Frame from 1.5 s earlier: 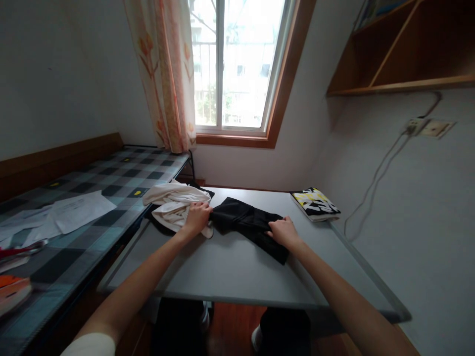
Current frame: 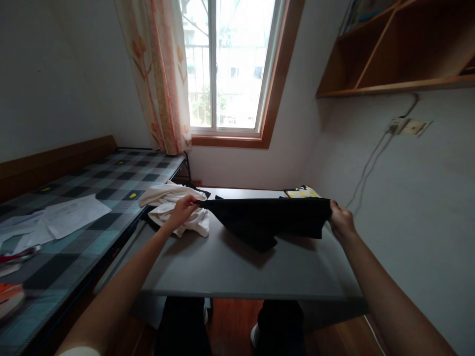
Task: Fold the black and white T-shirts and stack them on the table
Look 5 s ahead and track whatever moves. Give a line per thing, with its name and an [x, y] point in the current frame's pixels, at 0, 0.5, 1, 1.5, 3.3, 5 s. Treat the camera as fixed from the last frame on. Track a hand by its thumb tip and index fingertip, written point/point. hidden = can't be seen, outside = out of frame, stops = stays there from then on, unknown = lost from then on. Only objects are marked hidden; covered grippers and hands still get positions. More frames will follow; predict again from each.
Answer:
plain black T-shirt: [261, 218] [245, 241] [174, 192] [180, 196] [173, 201] [173, 201]
black T-shirt with yellow print: [303, 193] [303, 193] [305, 199] [308, 197] [260, 221] [270, 221]
left hand: [203, 204]/[200, 206] [246, 215]/[249, 196] [163, 171]/[165, 162] [182, 213]/[178, 195] [229, 229]/[231, 232] [204, 209]/[206, 209]

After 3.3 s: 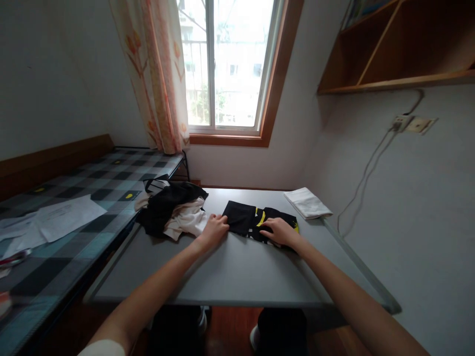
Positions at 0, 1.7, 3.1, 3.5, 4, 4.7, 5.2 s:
black T-shirt with yellow print: [258, 222] [269, 225] [173, 200] [174, 199] [171, 198] [164, 200] [164, 200]
white T-shirt: [307, 203] [307, 203] [307, 201] [307, 201] [246, 215] [256, 231] [262, 244]
left hand: [227, 232]/[229, 235] [200, 211]/[202, 212] [184, 199]/[180, 188] [184, 199]/[180, 188] [182, 193]/[179, 182] [243, 258]/[248, 248] [235, 232]/[236, 228]

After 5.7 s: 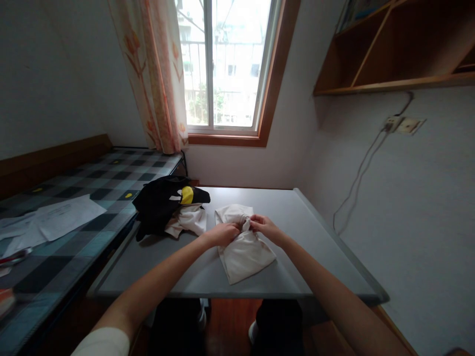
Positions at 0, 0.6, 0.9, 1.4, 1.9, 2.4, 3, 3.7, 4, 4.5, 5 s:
white T-shirt: [243, 245] [263, 217] [254, 227] [217, 193] [178, 205] [175, 201] stops
left hand: [235, 240]/[239, 241] [206, 202]/[200, 205] [225, 205]/[223, 200] [190, 140]/[193, 131] [186, 194]/[180, 181] [234, 218]/[235, 213] [238, 232]/[236, 218] unknown
right hand: [247, 222]/[249, 225] [313, 208]/[314, 209] [291, 197]/[291, 199] [277, 187]/[276, 184] [261, 212]/[261, 212] [272, 216]/[270, 214] [259, 221]/[266, 211] stops

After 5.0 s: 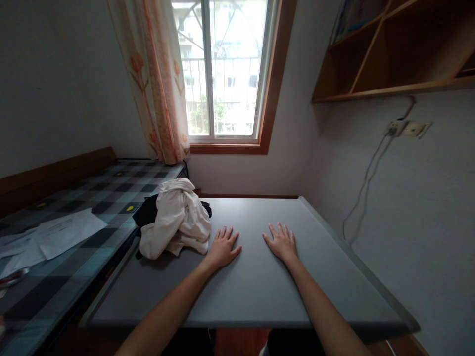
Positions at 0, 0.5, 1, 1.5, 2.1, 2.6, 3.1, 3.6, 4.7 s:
white T-shirt: [174, 216] [178, 215] [193, 209] [263, 237] [259, 239] [263, 237] [264, 237] [252, 234] [265, 232]
left hand: [240, 248]/[239, 234] [195, 200]/[189, 185] [205, 186]/[203, 183] [241, 217]/[242, 209] [240, 226]/[242, 226] [221, 210]/[222, 211] [249, 241]/[248, 241] [226, 212]/[226, 218] [214, 210]/[213, 209]

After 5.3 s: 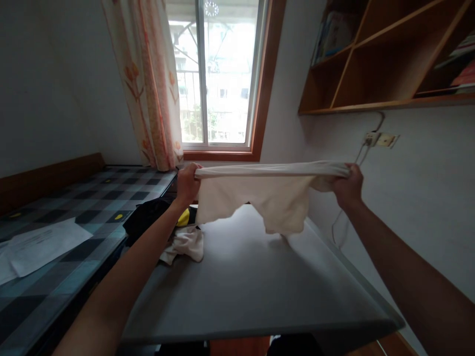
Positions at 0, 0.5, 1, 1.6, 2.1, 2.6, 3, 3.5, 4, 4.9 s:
white T-shirt: [260, 193] [268, 233] [265, 250] [281, 262] [282, 276] [273, 284] [271, 278] [270, 269] stops
left hand: [197, 176]/[202, 175] [214, 250]/[216, 250] [231, 272]/[225, 274] [238, 269]/[238, 259] [251, 274]/[252, 260] [244, 255]/[249, 245] [242, 249]/[243, 235] unknown
right hand: [333, 178]/[334, 168] [341, 243]/[339, 242] [347, 243]/[347, 237] [382, 257]/[379, 258] [292, 246]/[299, 236] [276, 281]/[268, 261] [295, 246]/[293, 236] [314, 219]/[316, 218] [321, 233]/[320, 228] [330, 229]/[334, 230]

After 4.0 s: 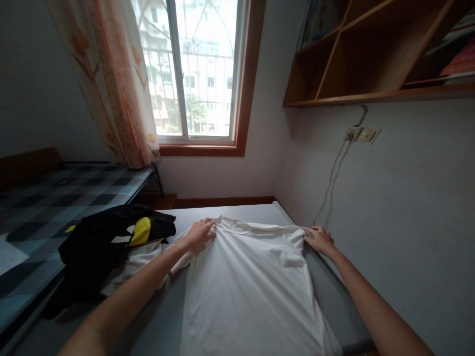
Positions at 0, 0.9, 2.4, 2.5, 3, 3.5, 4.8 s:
white T-shirt: [251, 283] [251, 283] [238, 266] [237, 267] [245, 272] [244, 272] [247, 280]
left hand: [214, 234]/[217, 223] [214, 229]/[216, 221] [213, 222]/[211, 214] [204, 220]/[200, 213] [204, 233]/[201, 221] [210, 245]/[208, 231] [206, 263]/[209, 251]
right hand: [303, 236]/[302, 230] [313, 232]/[316, 233] [247, 219]/[251, 210] [247, 219]/[251, 210] [279, 221]/[286, 214] [265, 232]/[271, 222] [290, 260]/[286, 249]

